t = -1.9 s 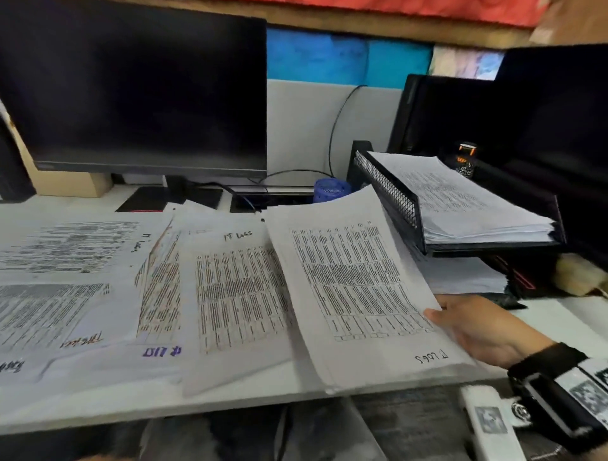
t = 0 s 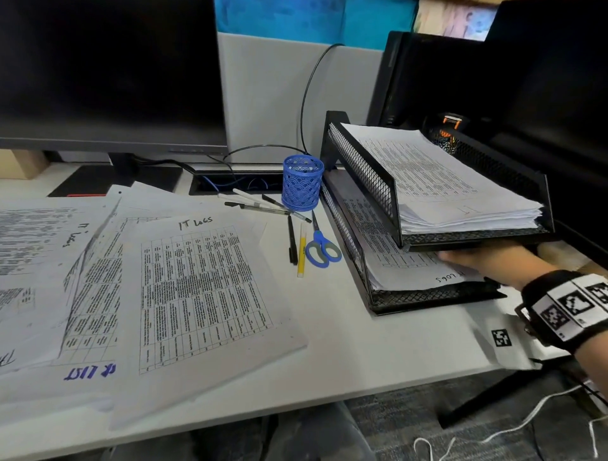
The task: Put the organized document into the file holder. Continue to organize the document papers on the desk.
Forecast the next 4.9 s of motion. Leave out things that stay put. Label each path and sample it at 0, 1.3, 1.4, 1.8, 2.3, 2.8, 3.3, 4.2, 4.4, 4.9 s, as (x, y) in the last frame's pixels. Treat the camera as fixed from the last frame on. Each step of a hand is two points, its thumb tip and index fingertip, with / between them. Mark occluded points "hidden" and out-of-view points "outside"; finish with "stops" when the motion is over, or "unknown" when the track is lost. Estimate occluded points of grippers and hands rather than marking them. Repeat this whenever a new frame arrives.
paper stack marked Tasklist 11: (133, 295) (133, 295) (133, 295) (119, 291) (122, 292) (141, 275) (120, 270) (147, 239) (144, 245) (141, 291)

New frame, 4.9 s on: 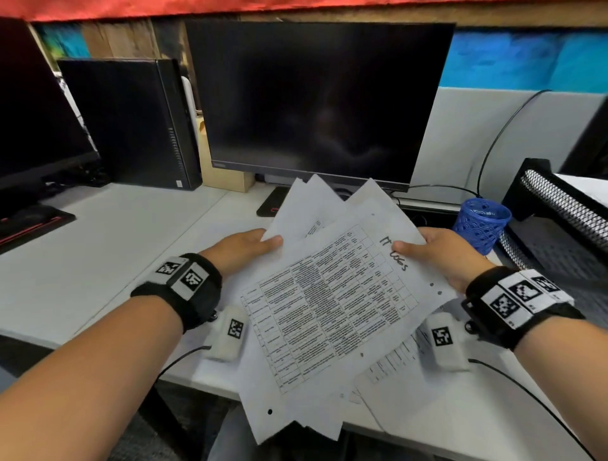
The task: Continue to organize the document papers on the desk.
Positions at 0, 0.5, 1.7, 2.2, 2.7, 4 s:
paper stack marked Tasklist 11: (333, 299) (338, 261) (336, 291) (350, 293) (365, 294) (370, 301)
left hand: (284, 242)/(281, 242) (266, 249)/(263, 241) (190, 271)/(181, 265) unknown
right hand: (392, 243)/(391, 243) (426, 249)/(412, 247) (423, 294)/(430, 293) unknown

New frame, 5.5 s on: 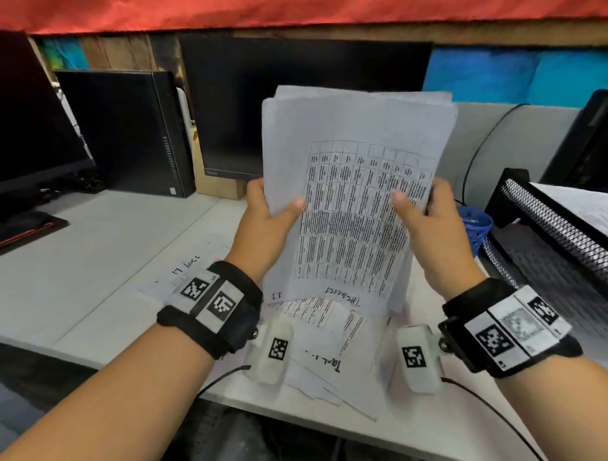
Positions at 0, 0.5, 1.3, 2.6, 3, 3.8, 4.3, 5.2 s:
paper stack marked Tasklist 11: (351, 204) (342, 204) (348, 207) (369, 303) (361, 307) (342, 257) (355, 178) (343, 209)
paper stack marked IT Log 9: (204, 268) (204, 268) (204, 268) (257, 275) (271, 338) (318, 357) stops
left hand: (298, 194)/(276, 176) (286, 213)/(277, 199) (285, 219)/(283, 210) (304, 323)/(290, 296) (303, 312)/(284, 312) (282, 281)/(285, 263) (289, 215)/(278, 192) (278, 215)/(281, 203)
right hand: (395, 188)/(409, 174) (407, 111)/(404, 83) (382, 234)/(386, 215) (417, 274)/(423, 284) (404, 300)/(407, 298) (385, 268)/(383, 272) (394, 207)/(399, 182) (399, 186)/(403, 173)

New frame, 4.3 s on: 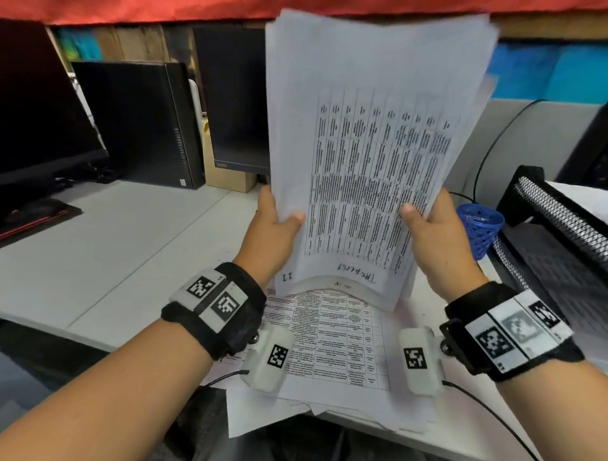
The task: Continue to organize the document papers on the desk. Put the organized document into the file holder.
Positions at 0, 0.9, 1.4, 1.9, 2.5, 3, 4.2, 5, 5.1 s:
paper stack marked Tasklist 11: (366, 171) (352, 202) (371, 190) (361, 202) hidden hidden hidden hidden hidden
left hand: (299, 207)/(289, 183) (288, 207)/(291, 195) (298, 212)/(297, 198) (293, 225)/(298, 212) unknown
right hand: (405, 201)/(410, 176) (410, 180)/(415, 167) (411, 217)/(413, 200) (419, 244)/(415, 225) unknown

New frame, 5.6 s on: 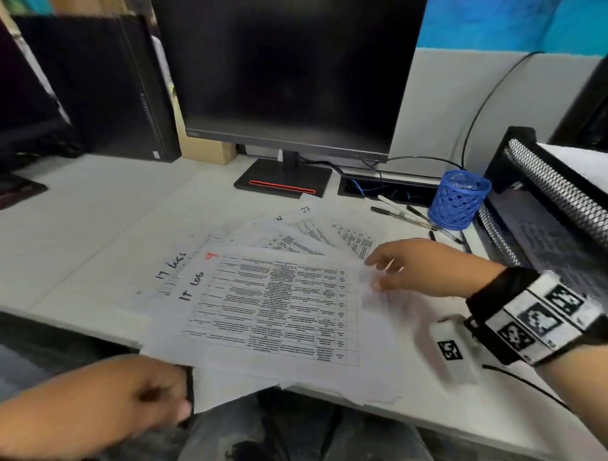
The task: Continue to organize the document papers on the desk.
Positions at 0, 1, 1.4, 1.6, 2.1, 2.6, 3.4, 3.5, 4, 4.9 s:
paper stack marked IT Log 9: (271, 309) (288, 318) (301, 263) (286, 219) (252, 261) (271, 278) (280, 274) (280, 272) (270, 198) (305, 148)

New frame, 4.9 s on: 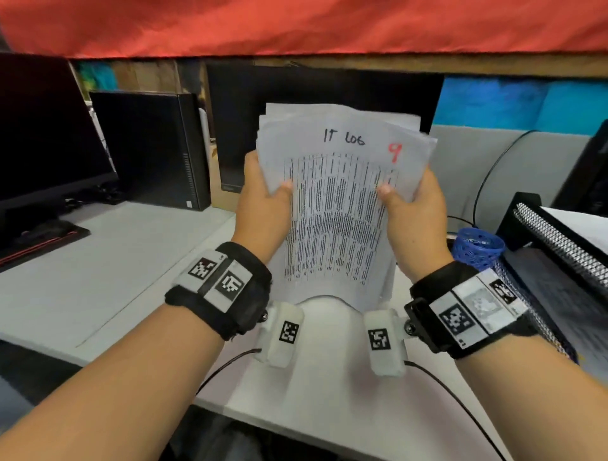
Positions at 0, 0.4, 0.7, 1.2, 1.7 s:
paper stack marked IT Log 9: (337, 209) (334, 222) (334, 220) (329, 215) (342, 203)
left hand: (287, 181)/(271, 147) (294, 205)/(263, 178) (289, 219)/(279, 203) (276, 218)/(275, 204) (283, 215)/(281, 200)
right hand: (383, 184)/(389, 162) (394, 147)/(424, 92) (409, 130)/(407, 133) (392, 155)/(421, 123) (388, 229)/(387, 210)

